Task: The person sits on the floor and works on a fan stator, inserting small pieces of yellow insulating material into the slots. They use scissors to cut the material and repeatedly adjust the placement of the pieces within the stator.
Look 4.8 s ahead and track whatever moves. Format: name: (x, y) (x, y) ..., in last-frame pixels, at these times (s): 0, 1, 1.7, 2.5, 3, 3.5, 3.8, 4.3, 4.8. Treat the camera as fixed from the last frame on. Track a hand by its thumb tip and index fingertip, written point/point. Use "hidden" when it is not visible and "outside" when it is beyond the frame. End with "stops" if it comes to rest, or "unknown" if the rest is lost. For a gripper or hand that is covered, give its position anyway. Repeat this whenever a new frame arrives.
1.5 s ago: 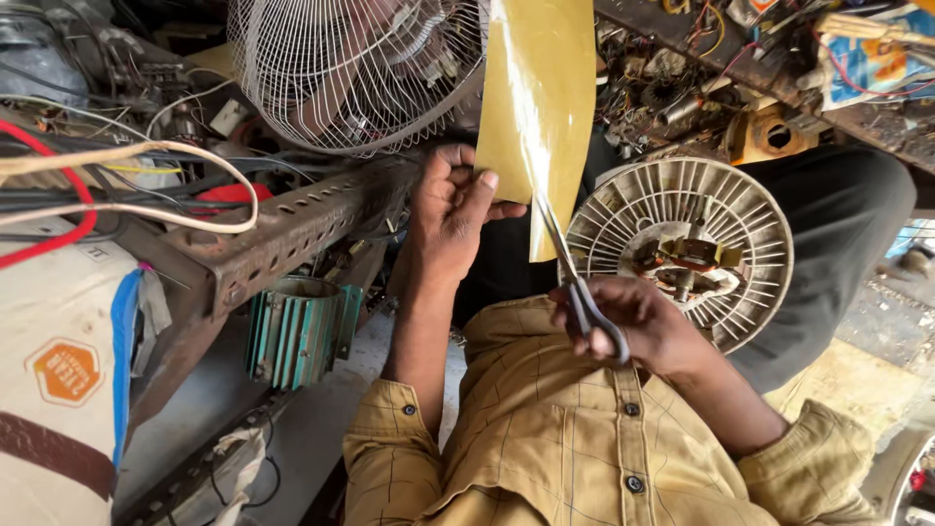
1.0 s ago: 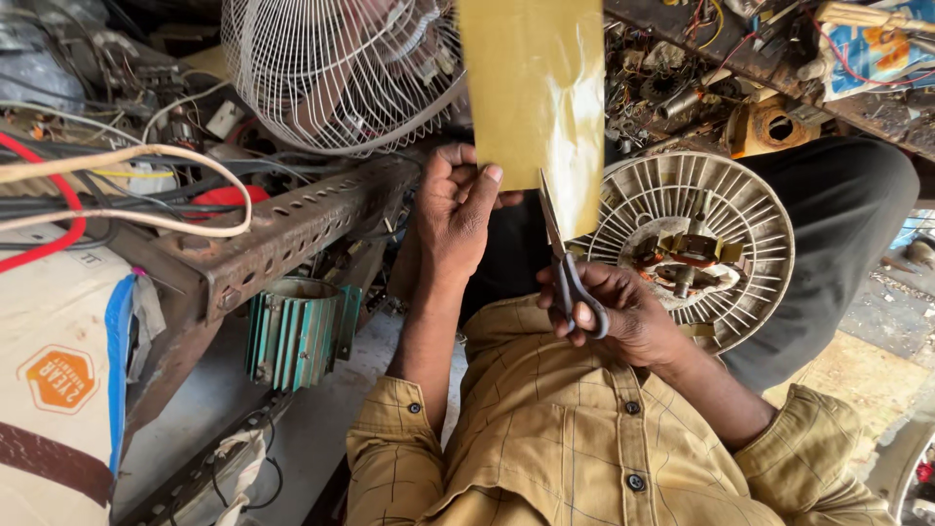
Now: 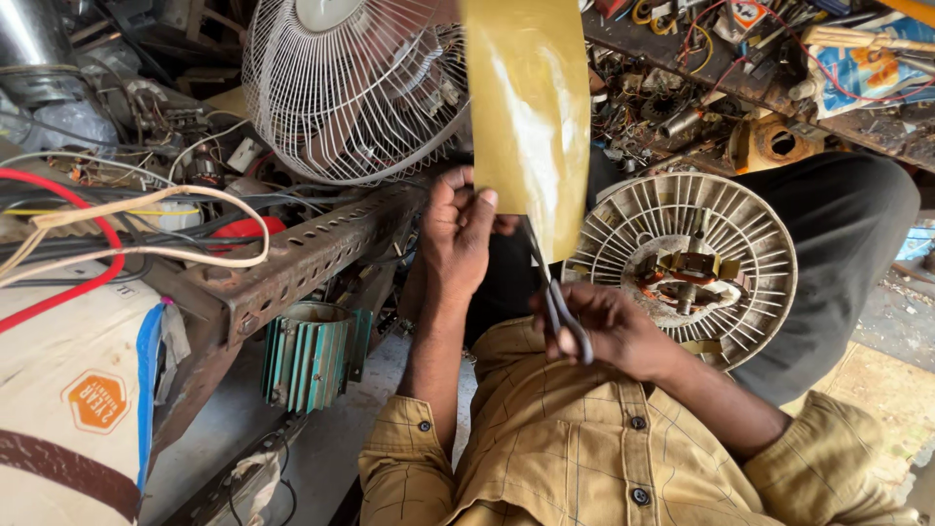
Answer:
large yellow insulation sheet: (529, 110) (523, 164) (516, 161) (521, 147) (517, 148) (538, 149) (539, 152) (548, 142) (573, 111)
grey-handled scissors: (552, 292) (545, 292) (535, 285) (534, 269) (532, 257) (524, 250) (522, 259) (526, 254) (531, 238)
left hand: (489, 193)/(481, 173) (466, 185)/(459, 166) (458, 178)/(451, 166) (461, 183)/(438, 145) (465, 185)/(447, 146) (472, 197)/(453, 152) (470, 202)/(451, 157) (481, 209)/(461, 163) (497, 207)/(477, 159)
right hand: (561, 343)/(539, 308) (582, 331)/(540, 312) (555, 332)/(527, 299) (554, 309)/(525, 285) (567, 292)/(527, 274) (574, 286)/(516, 274) (555, 303)/(513, 275) (537, 307)/(516, 262) (538, 295)/(521, 246)

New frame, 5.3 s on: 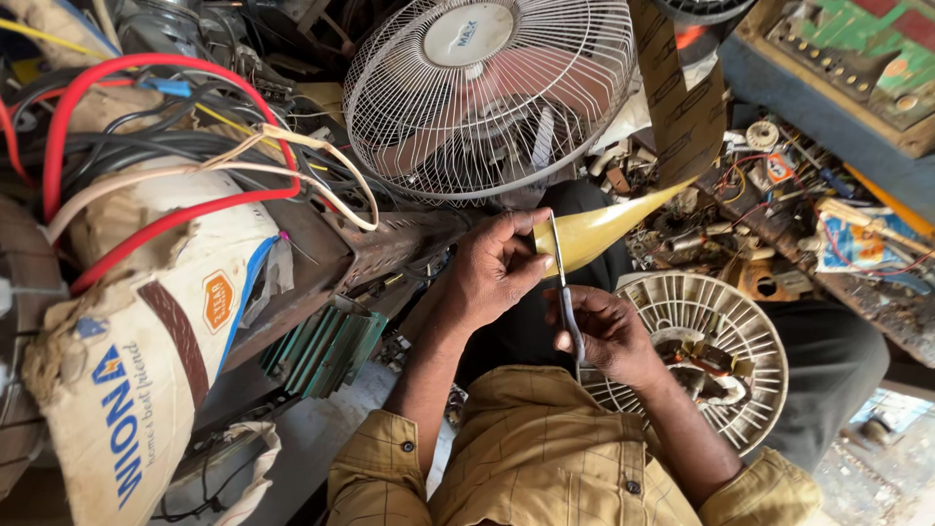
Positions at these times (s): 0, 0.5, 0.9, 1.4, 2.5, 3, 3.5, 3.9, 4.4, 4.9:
large yellow insulation sheet: (654, 190) (640, 166) (643, 158) (665, 147) (507, 62) (507, 119) (499, 132) stops
grey-handled scissors: (564, 292) (555, 289) (555, 284) (563, 269) (586, 368) (679, 452) (699, 461) hidden hidden hidden
small yellow insulation strip: hidden hidden hidden hidden hidden hidden (680, 402) (684, 406) (690, 412) (699, 410)
left hand: (546, 261)/(544, 214) (557, 268)/(527, 218) (532, 225)/(528, 224) (542, 273)/(536, 270) (497, 97)/(489, 98) (491, 147)/(480, 144) (661, 377)/(660, 371) (666, 405)/(670, 399) (685, 410)/(693, 400) (701, 415)/(727, 384)
right hand: (559, 342)/(550, 296) (553, 338)/(545, 296) (555, 336)/(543, 291) (554, 311)/(546, 281) (605, 404)/(594, 361) (700, 468)/(678, 430) (674, 459)/(699, 421) (677, 432)/(681, 429) (688, 435)/(689, 428) (703, 417)/(699, 403)

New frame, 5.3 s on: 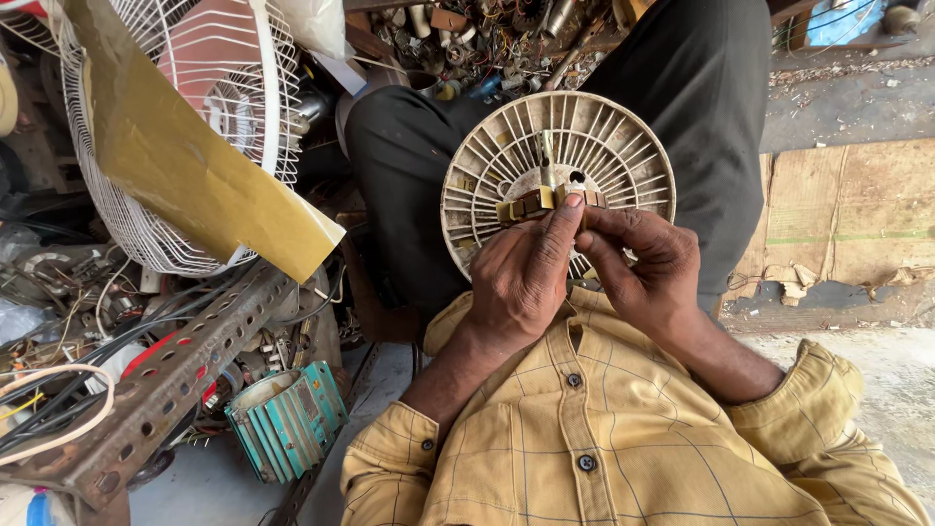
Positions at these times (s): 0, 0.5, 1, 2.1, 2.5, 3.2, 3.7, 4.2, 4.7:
fan stator with shaft: (549, 205) (550, 205) (556, 207) (564, 207) (559, 200) (570, 203) (575, 200) (575, 203) (586, 197)
small yellow insulation strip: (578, 221) (578, 207) (559, 197) (560, 194) (564, 193) hidden hidden hidden hidden
left hand: (562, 231)/(570, 196) (566, 225)/(565, 189) (564, 222)/(528, 129) (542, 178)/(555, 156) (534, 199)/(537, 162) (544, 193)/(538, 205) (555, 208)/(542, 212) (555, 208)/(548, 209) (567, 214)/(545, 221)
right hand: (581, 237)/(580, 215) (582, 232)/(585, 218) (583, 223)/(591, 164) (557, 226)/(555, 193) (546, 224)/(545, 192) (552, 226)/(548, 187) (560, 225)/(551, 187) (564, 224)/(555, 185) (559, 217)/(558, 180)

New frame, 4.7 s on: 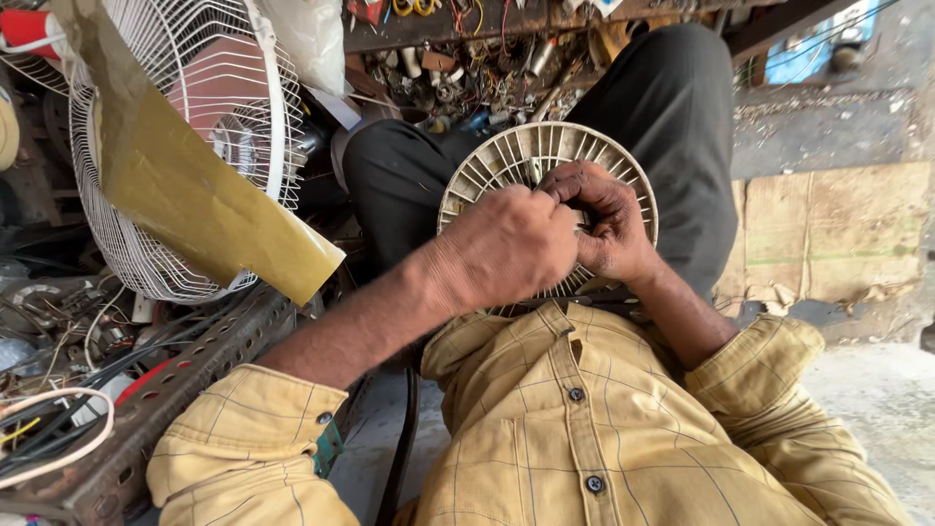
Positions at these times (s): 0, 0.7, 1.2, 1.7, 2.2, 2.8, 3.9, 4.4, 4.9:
fan stator with shaft: (576, 219) (546, 224) (560, 226) (546, 229) stops
small yellow insulation strip: (592, 287) (592, 287) (592, 287) (603, 293) (615, 299) (580, 321) (572, 287) (575, 266) (585, 246)
left hand: (558, 236)/(537, 243) (560, 233)/(538, 166) (564, 234)/(557, 225) (537, 298)/(527, 273) (601, 322)/(604, 290) (580, 291)/(580, 256) (567, 297)/(559, 260) (560, 267)/(556, 251) (580, 257)/(574, 226)
right hand: (550, 239)/(547, 205) (561, 238)/(564, 209) (588, 230)/(596, 215) (614, 284)/(622, 275) (621, 271)/(613, 265) (595, 319)/(587, 290) (603, 277)/(599, 264) (598, 279)/(598, 261) (597, 261)/(598, 240)

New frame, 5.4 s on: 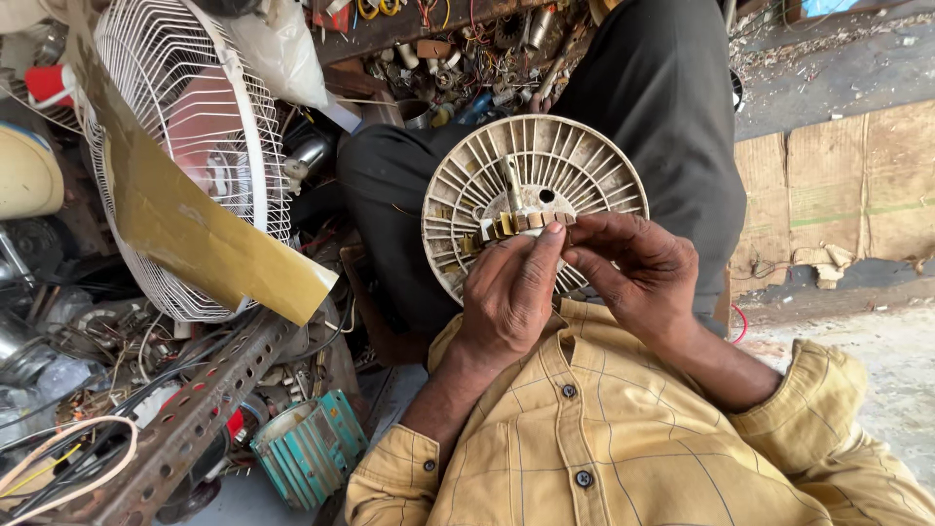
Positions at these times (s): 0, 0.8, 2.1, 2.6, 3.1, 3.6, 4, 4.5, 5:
fan stator with shaft: (526, 225) (532, 225) hidden (520, 246) (521, 251) (496, 203) (504, 238) (514, 228) (509, 227)
left hand: (552, 249)/(555, 219) (544, 244)/(502, 164) (549, 236)/(525, 250) (545, 197)/(518, 222) (543, 213)/(526, 229) (544, 240)/(536, 243) (485, 243)/(477, 220) (525, 243)/(508, 236) (527, 226)/(511, 219)
right hand: (575, 255)/(583, 219) (561, 242)/(558, 201) (562, 246)/(546, 208) (548, 248)/(533, 211) (548, 251)/(531, 200) (553, 247)/(534, 208) (552, 250)/(547, 209) (574, 218)/(577, 194) (553, 203)/(545, 189)

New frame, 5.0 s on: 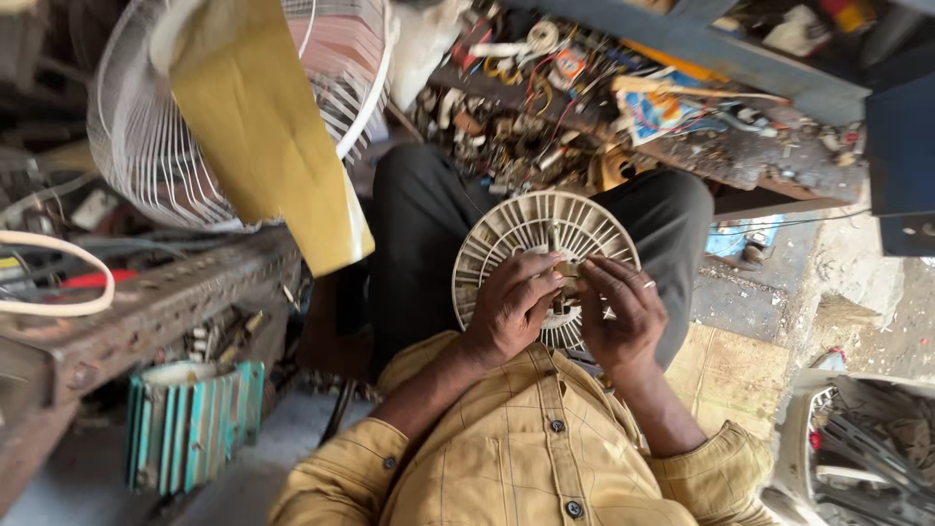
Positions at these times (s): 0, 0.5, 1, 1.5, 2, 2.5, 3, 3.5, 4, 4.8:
left hand: (556, 288)/(559, 275) (558, 276)/(563, 268) (547, 282)/(555, 258) (540, 310)/(532, 278) (527, 303)/(515, 265) (550, 303)/(538, 248) (557, 302)/(560, 241) (555, 233)/(553, 224) (598, 248)/(585, 242) (582, 329)/(581, 308)
right hand: (584, 279)/(590, 265) (566, 294)/(597, 260) (566, 305)/(598, 261) (557, 246)/(529, 235) (568, 258)/(548, 262) (567, 242)/(570, 238) (588, 245)/(588, 234) (596, 207)/(594, 209) (630, 302)/(630, 298) (620, 276)/(622, 275)

